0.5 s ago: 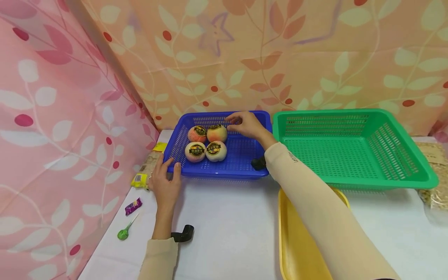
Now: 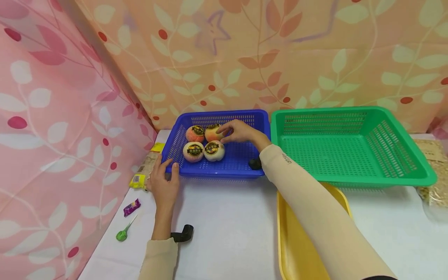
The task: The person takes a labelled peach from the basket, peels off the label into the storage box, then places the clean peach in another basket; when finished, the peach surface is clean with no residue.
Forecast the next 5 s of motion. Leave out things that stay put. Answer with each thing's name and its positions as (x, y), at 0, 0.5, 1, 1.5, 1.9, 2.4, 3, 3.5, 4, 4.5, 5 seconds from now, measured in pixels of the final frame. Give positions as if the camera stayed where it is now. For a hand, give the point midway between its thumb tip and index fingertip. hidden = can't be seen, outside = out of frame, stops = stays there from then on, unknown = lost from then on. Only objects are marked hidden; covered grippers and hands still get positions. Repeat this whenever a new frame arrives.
pale pink-blushed peach: (214, 151) (214, 151) (215, 152) (215, 154) (215, 154) (215, 155) (213, 143) (216, 131) (221, 157) (214, 188) (219, 206)
black and gold sticker label: (212, 148) (212, 148) (213, 149) (211, 151) (210, 152) (211, 153) (209, 140) (214, 126) (218, 154) (212, 187) (214, 205)
right hand: (218, 138) (214, 146) (217, 150) (215, 150) (214, 153) (212, 154) (211, 142) (216, 129) (220, 156) (215, 188) (216, 207)

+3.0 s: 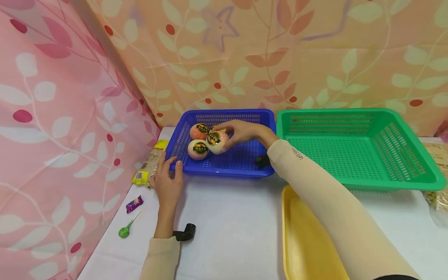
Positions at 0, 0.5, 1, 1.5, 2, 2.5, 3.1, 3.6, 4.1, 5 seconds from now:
pale pink-blushed peach: (218, 142) (222, 130) (227, 157) (219, 188) (223, 205) (225, 207) (232, 212) (235, 210) stops
black and gold sticker label: (214, 138) (220, 124) (225, 153) (218, 186) (219, 204) (220, 206) (227, 210) (232, 207) (234, 207) (240, 209)
right hand: (216, 141) (222, 127) (227, 155) (220, 188) (221, 206) (223, 208) (231, 212) (234, 209) stops

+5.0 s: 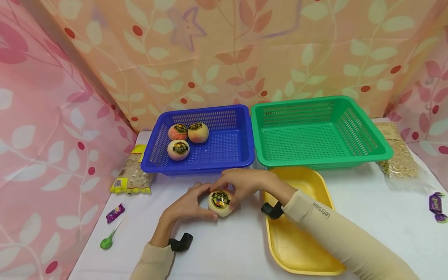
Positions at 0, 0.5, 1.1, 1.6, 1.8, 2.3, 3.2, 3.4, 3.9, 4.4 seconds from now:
black and gold sticker label: (221, 199) (221, 199) (226, 200) (227, 200) (227, 200) (228, 201) (229, 194) (243, 189) (273, 193) (278, 200)
right hand: (220, 202) (222, 199) (220, 200) (221, 200) (221, 200) (221, 197) (229, 188) (240, 183) (270, 188) (278, 198)

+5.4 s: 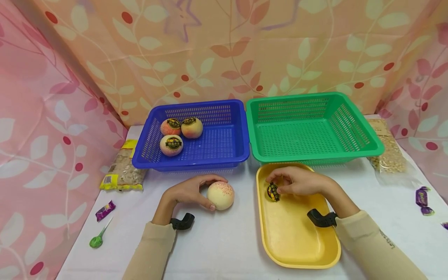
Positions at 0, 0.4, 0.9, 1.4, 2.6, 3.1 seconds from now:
pale pink-blushed peach: (221, 195) (221, 195) (221, 196) (222, 197) (220, 171) (252, 128)
left hand: (220, 197) (219, 197) (221, 197) (221, 198) (220, 174) (253, 131)
right hand: (273, 189) (274, 189) (277, 184) (328, 134) (357, 135) (357, 135)

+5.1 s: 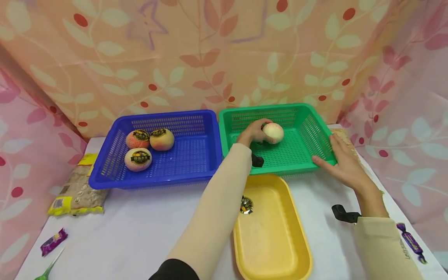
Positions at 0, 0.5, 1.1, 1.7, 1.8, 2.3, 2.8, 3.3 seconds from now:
pale pink-blushed peach: (273, 133) (271, 131) (280, 130) (287, 146) (287, 146) (283, 140) (277, 130) (278, 130)
left hand: (273, 131) (272, 129) (273, 129) (278, 135) (279, 137) (284, 140) (278, 130) (277, 128)

